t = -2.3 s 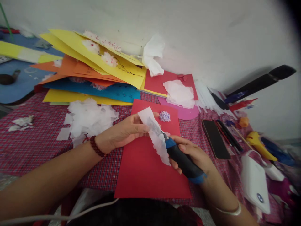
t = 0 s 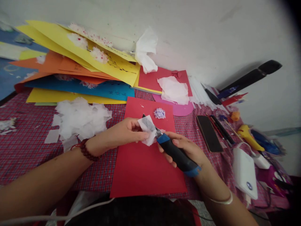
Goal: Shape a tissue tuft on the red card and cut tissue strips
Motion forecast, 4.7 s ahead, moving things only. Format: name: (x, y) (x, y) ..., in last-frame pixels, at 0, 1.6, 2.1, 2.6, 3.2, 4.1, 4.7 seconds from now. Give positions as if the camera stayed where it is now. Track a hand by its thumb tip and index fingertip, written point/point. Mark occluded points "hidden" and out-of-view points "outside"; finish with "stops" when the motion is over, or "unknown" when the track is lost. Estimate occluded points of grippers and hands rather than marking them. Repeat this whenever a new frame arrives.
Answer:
blue and black utility knife: (175, 151) (193, 138) (198, 135) (197, 136) (174, 141) (170, 153) (169, 153)
white tissue strip: (148, 129) (139, 118) (145, 98) (136, 102) stops
white tissue strip: hidden (152, 134) (152, 134) (158, 134) (146, 155) (137, 156) (147, 154)
left hand: (152, 137)/(153, 136) (137, 110)/(135, 106) (140, 95)/(143, 95) (148, 132)/(149, 126) (132, 145)/(131, 148) (133, 154)/(127, 155) (144, 162)/(143, 159)
right hand: (172, 141)/(158, 136) (193, 127)/(183, 125) (199, 124)/(188, 119) (191, 129)/(183, 120) (174, 147)/(164, 138) (174, 157)/(162, 147) (171, 155)/(160, 147)

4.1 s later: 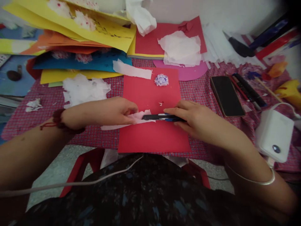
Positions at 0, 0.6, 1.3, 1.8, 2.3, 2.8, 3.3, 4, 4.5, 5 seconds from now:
blue and black utility knife: (171, 117) (171, 117) (167, 127) (173, 122) (176, 125) (190, 137) (231, 198) (175, 154) (166, 118) (163, 116)
white tissue strip: (134, 119) (143, 116) (131, 123) (98, 107) (97, 102) (128, 99) (153, 128) (90, 104) (116, 68) (122, 72)
left hand: (133, 120)/(128, 121) (143, 125)/(144, 124) (129, 122)/(145, 112) (135, 115)/(125, 115) (142, 105)/(148, 94) (138, 124)/(153, 131) (129, 113)/(159, 118) (119, 102)/(121, 98) (135, 79)/(130, 78) (137, 88)/(135, 83)
right hand: (175, 120)/(163, 113) (173, 119)/(161, 113) (166, 131)/(147, 107) (163, 125)/(148, 102) (165, 123)/(147, 105) (174, 122)/(157, 101) (206, 167)/(180, 132) (157, 136)/(145, 105) (153, 106)/(149, 108) (151, 105)/(151, 112)

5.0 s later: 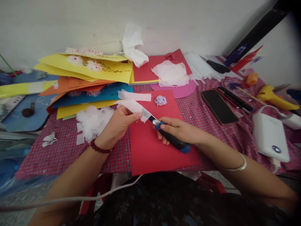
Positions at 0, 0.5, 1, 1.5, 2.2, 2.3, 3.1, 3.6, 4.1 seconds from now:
white tissue strip: (135, 108) (139, 113) (136, 110) (137, 112) (143, 116) (144, 116) (142, 114) (144, 118) (140, 116)
left hand: (145, 114)/(142, 110) (151, 123)/(150, 110) (144, 120)/(144, 108) (148, 120)/(146, 112) (146, 113)/(146, 122) (148, 115)/(149, 122) (152, 122)/(150, 113) (152, 120)/(153, 124) (147, 120)/(145, 126)
right hand: (158, 126)/(158, 131) (158, 129)/(160, 134) (160, 130)/(163, 136) (159, 130)/(162, 135) (159, 129)/(162, 134) (159, 129)/(162, 134) (159, 129)/(163, 135) stops

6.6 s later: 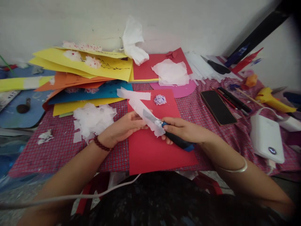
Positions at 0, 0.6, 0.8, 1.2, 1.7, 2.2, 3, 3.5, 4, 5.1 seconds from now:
left hand: (148, 122)/(152, 116) (149, 119)/(146, 125) (148, 121)/(144, 127) (144, 123)/(144, 124) (148, 122)/(146, 122) (148, 124)/(145, 129) (151, 123)/(147, 132) (149, 123)/(142, 132) (154, 125)/(154, 121) (144, 108)/(145, 118)

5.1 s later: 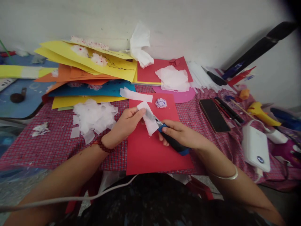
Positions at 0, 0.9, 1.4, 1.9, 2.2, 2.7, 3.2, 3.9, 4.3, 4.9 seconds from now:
blue and black utility knife: (170, 136) (172, 138) (172, 139) (171, 139) (171, 139) (171, 138) (171, 138) (172, 136) (171, 136) (185, 123)
white tissue strip: (149, 117) (148, 122) (148, 122) (151, 125) (153, 129) (152, 129) (152, 127) (150, 126) (151, 130) (135, 112)
left hand: (147, 109)/(147, 119) (148, 119)/(144, 127) (148, 121)/(143, 127) (152, 126)/(152, 127) (154, 131)/(155, 133) (154, 129)/(154, 124) (152, 119)/(152, 124) (150, 118)/(146, 124) (152, 124)/(150, 129) (132, 103)/(129, 100)
right hand: (160, 129)/(161, 136) (161, 130)/(163, 136) (162, 131)/(163, 137) (159, 131)/(161, 136) (160, 133)/(162, 137) (162, 133)/(163, 139) (160, 131)/(163, 136) (162, 129)/(163, 134) (162, 130)/(163, 135) (176, 114)/(176, 117)

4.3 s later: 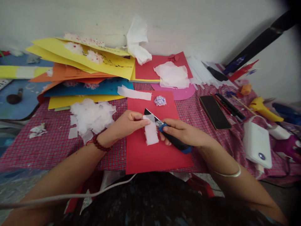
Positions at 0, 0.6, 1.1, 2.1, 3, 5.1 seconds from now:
blue and black utility knife: (170, 134) (184, 120) (185, 116) (187, 107) (185, 112) (202, 123)
white tissue strip: (150, 129) (133, 111) (134, 106) (136, 98) stops
white tissue sheet: (172, 75) (172, 75) (172, 75) (172, 75) (173, 72) (158, 138)
left hand: (151, 122)/(149, 128) (129, 102)/(126, 99) (145, 84)/(147, 85) (162, 63)/(162, 65) (172, 79)/(171, 75) (150, 142)/(144, 144)
right hand: (161, 129)/(162, 134) (175, 112)/(176, 115) (180, 107)/(179, 110) (188, 106)/(184, 107) (188, 115)/(184, 109) (187, 131)/(177, 122)

